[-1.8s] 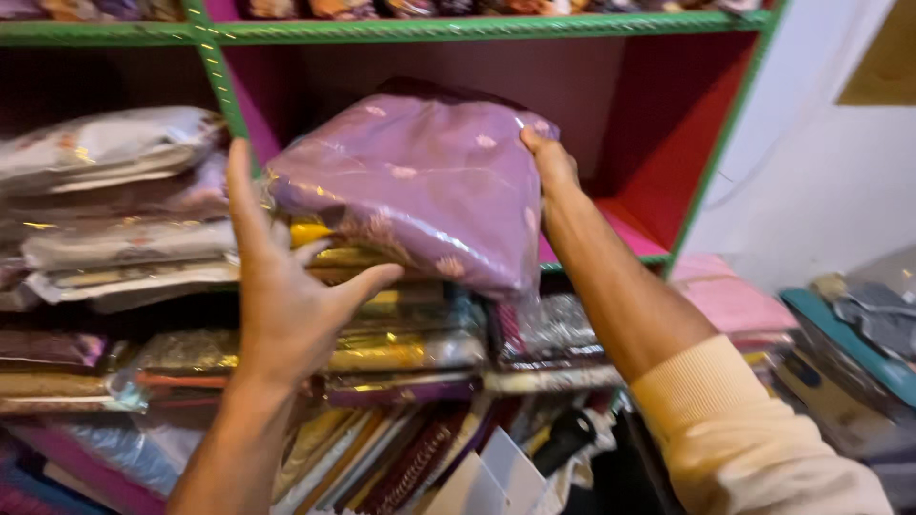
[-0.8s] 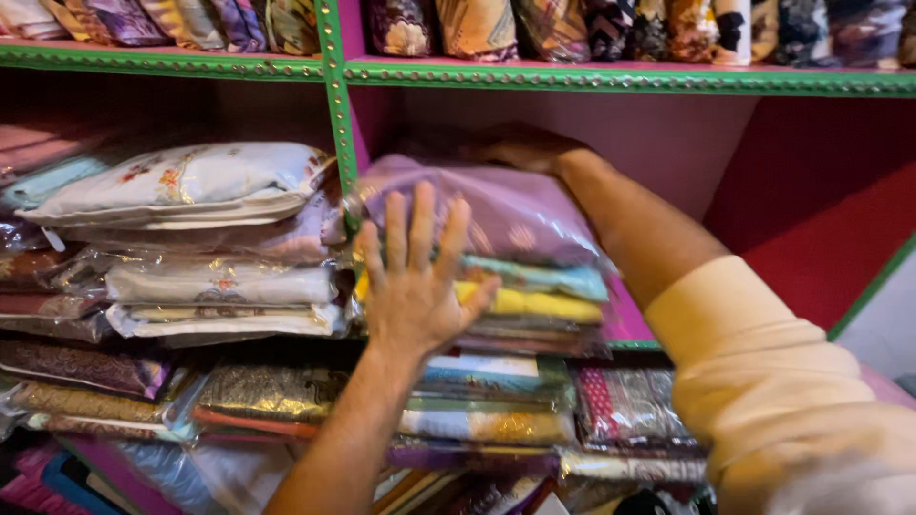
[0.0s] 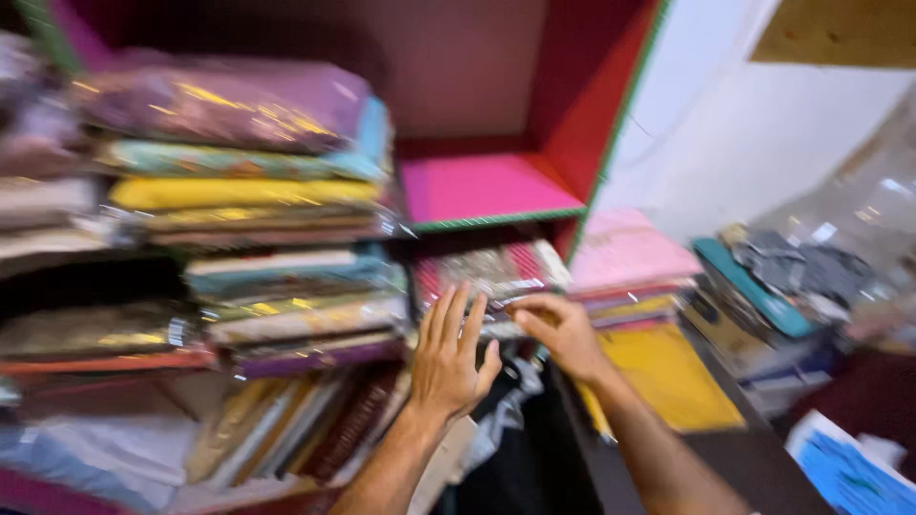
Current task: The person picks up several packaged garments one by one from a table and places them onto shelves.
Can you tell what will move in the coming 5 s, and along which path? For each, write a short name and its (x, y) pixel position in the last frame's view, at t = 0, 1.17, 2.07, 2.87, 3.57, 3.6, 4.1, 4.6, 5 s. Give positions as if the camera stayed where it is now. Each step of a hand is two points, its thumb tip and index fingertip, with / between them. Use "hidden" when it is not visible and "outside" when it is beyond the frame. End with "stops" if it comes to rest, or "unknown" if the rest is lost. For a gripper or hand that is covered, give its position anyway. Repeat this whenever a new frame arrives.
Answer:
plain mustard yellow garment packet: (666, 375) (723, 500) outside outside outside outside (638, 422) (352, 140) (229, 46)
right hand: (518, 315)/(513, 299) (752, 501)/(741, 494) (877, 476)/(888, 500) outside (817, 402)/(791, 375) (809, 399)/(779, 365) (629, 269)/(621, 245) (490, 60)/(471, 45) (323, 9)/(324, 1)

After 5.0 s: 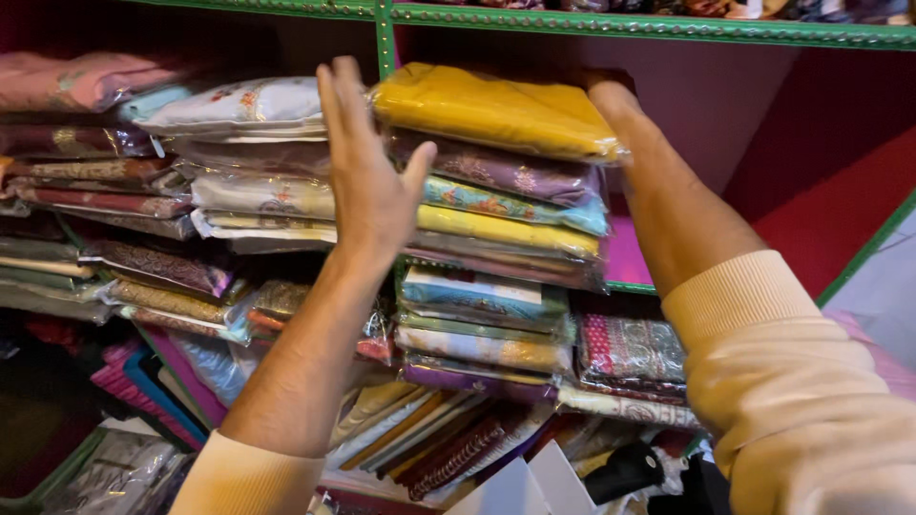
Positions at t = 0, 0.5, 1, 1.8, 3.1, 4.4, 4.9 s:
pink embroidered garment packet: (880, 358) (880, 358) (880, 358) (880, 358) outside outside outside
left hand: (436, 141)/(346, 61) (512, 184)/(481, 94) (554, 195)/(522, 108) (793, 501)/(775, 446) outside outside outside
right hand: (570, 83)/(568, 75) (511, 63)/(511, 79) (592, 120)/(579, 107) outside outside outside outside

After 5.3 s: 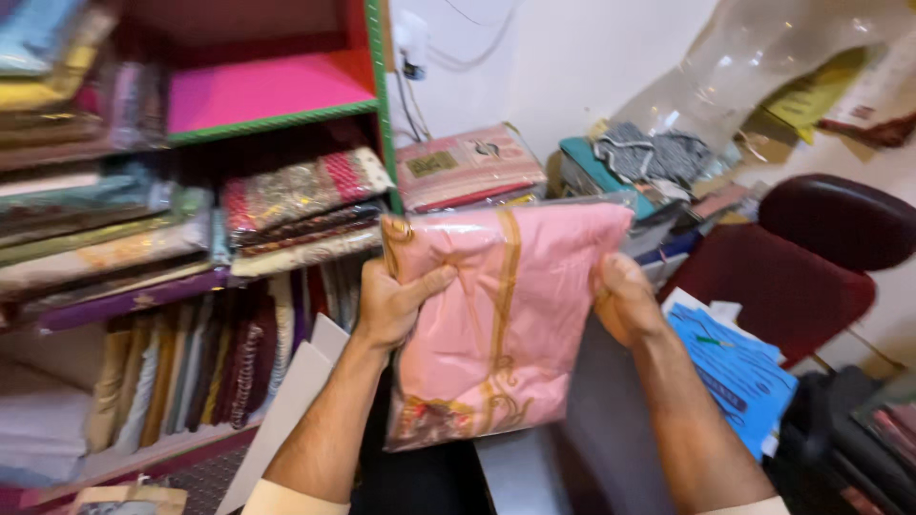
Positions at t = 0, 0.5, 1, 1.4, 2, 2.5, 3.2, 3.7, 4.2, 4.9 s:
pink embroidered garment packet: (494, 322) (318, 193) (272, 78) (252, 66) (281, 96) stops
red and cream patterned garment packet: (467, 164) (467, 164) (467, 164) (467, 164) (467, 164) (467, 164) (519, 221) (545, 339) (554, 380) (552, 396)
left hand: (452, 267)/(438, 250) (208, 103)/(220, 109) (172, 45)/(205, 62) (220, 136)/(186, 73) (375, 212)/(376, 168) (435, 198)/(435, 187) (524, 279)/(518, 276) (508, 257)/(499, 260) (502, 301)/(488, 297) (550, 388)/(534, 358)
right hand: (590, 256)/(581, 255) (421, 232)/(385, 228) (280, 51)/(273, 78) (304, 86)/(312, 114) (401, 197)/(402, 200) (503, 221)/(502, 225) (543, 231)/(538, 234) (604, 289)/(611, 281) (651, 314)/(677, 307) (639, 369)/(634, 339)

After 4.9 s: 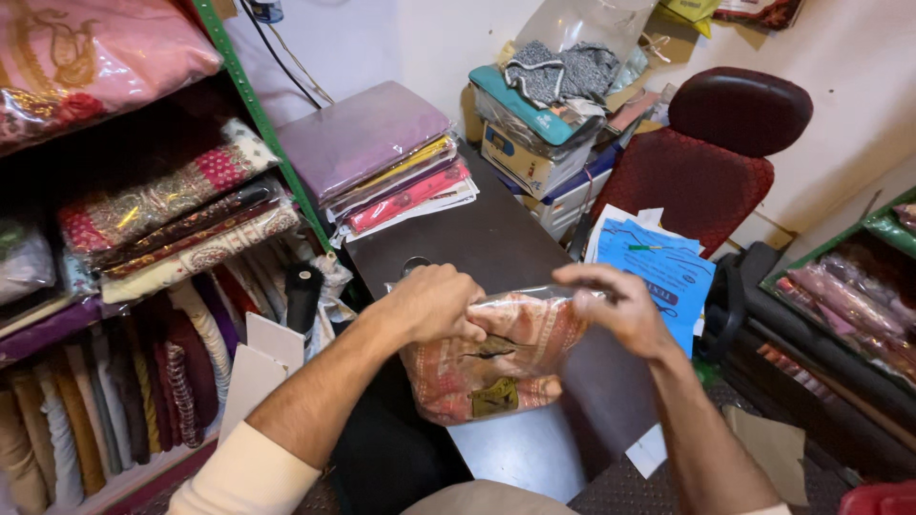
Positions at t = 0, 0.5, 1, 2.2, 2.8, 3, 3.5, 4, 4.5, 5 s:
red and cream patterned garment packet: (490, 355) (491, 358) (464, 307) (41, 14) (36, 31) (71, 61) stops
plain mauve garment packet: (361, 136) (361, 136) (361, 136) (361, 136) (361, 136) (361, 136) (361, 136) (361, 136) (447, 196) (454, 283)
left hand: (486, 348)/(465, 320) (461, 339)/(440, 318) (414, 333)/(406, 287) outside (65, 133)/outside (159, 173)/(65, 102) (346, 211)/(348, 182) (347, 190)/(352, 196) (419, 201)/(388, 182) (372, 247)/(361, 229)
right hand: (569, 309)/(561, 278) (542, 326)/(544, 313) (527, 219)/(516, 214) (21, 12)/outside (116, 108)/(55, 30) (211, 152)/(156, 82) (402, 208)/(397, 193) (435, 197)/(434, 193) (480, 195)/(485, 190) (509, 267)/(505, 243)

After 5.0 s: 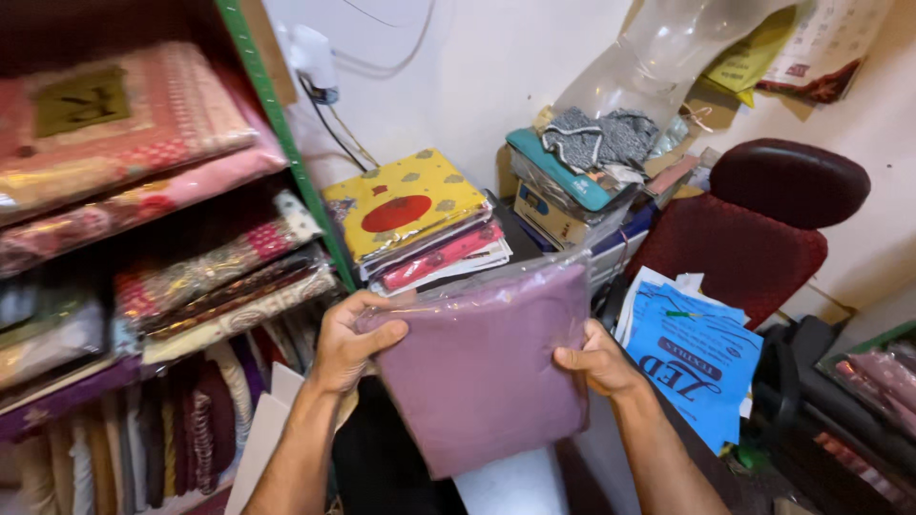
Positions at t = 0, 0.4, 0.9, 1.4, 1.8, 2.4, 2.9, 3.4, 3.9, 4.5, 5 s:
plain mauve garment packet: (487, 365) (359, 360) (158, 157) (118, 84) (147, 112) stops
yellow printed garment packet with red oval: (404, 205) (404, 205) (404, 205) (404, 205) (404, 205) (404, 205) (404, 205) (454, 240) (520, 355) (546, 399) (556, 405)
left hand: (406, 331)/(396, 310) (267, 338)/(245, 315) outside (34, 190)/outside (258, 281)/(221, 224) (389, 274)/(392, 233) (376, 251)/(382, 235) (471, 305)/(460, 292) (475, 353)/(455, 334) (473, 357)/(463, 376) (548, 413)/(527, 380)
right hand: (546, 355)/(543, 327) (426, 315)/(421, 292) (250, 154)/(258, 176) (137, 173)/(103, 96) (302, 268)/(258, 215) (459, 269)/(456, 253) (457, 267)/(456, 259) (489, 250)/(498, 240) (565, 352)/(570, 315) (639, 344)/(654, 358) (647, 368)/(649, 357)

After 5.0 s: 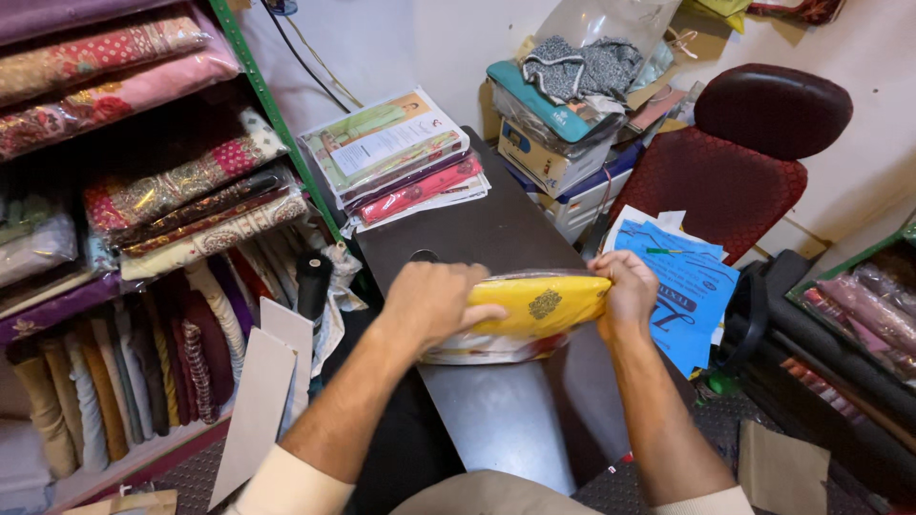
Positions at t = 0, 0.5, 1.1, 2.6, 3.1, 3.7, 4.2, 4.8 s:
yellow printed garment packet with red oval: (515, 312) (491, 315) (286, 232) outside stops
green suit packet with model photo: (384, 143) (384, 143) (384, 143) (384, 143) (384, 143) (419, 183) (459, 258) (313, 180)
left hand: (496, 304)/(479, 278) (438, 293)/(417, 279) (103, 189)/(93, 167) (207, 185)/(161, 124) (365, 206)/(332, 195) (449, 249)/(438, 253) (401, 299)/(407, 292) (225, 293)/(206, 249)
right hand: (600, 273)/(603, 262) (543, 326)/(561, 299) (293, 80)/(314, 76) (296, 166)/(274, 127) (437, 221)/(434, 210) (455, 190)/(447, 198) (491, 252)/(474, 254) (401, 226)/(407, 168)

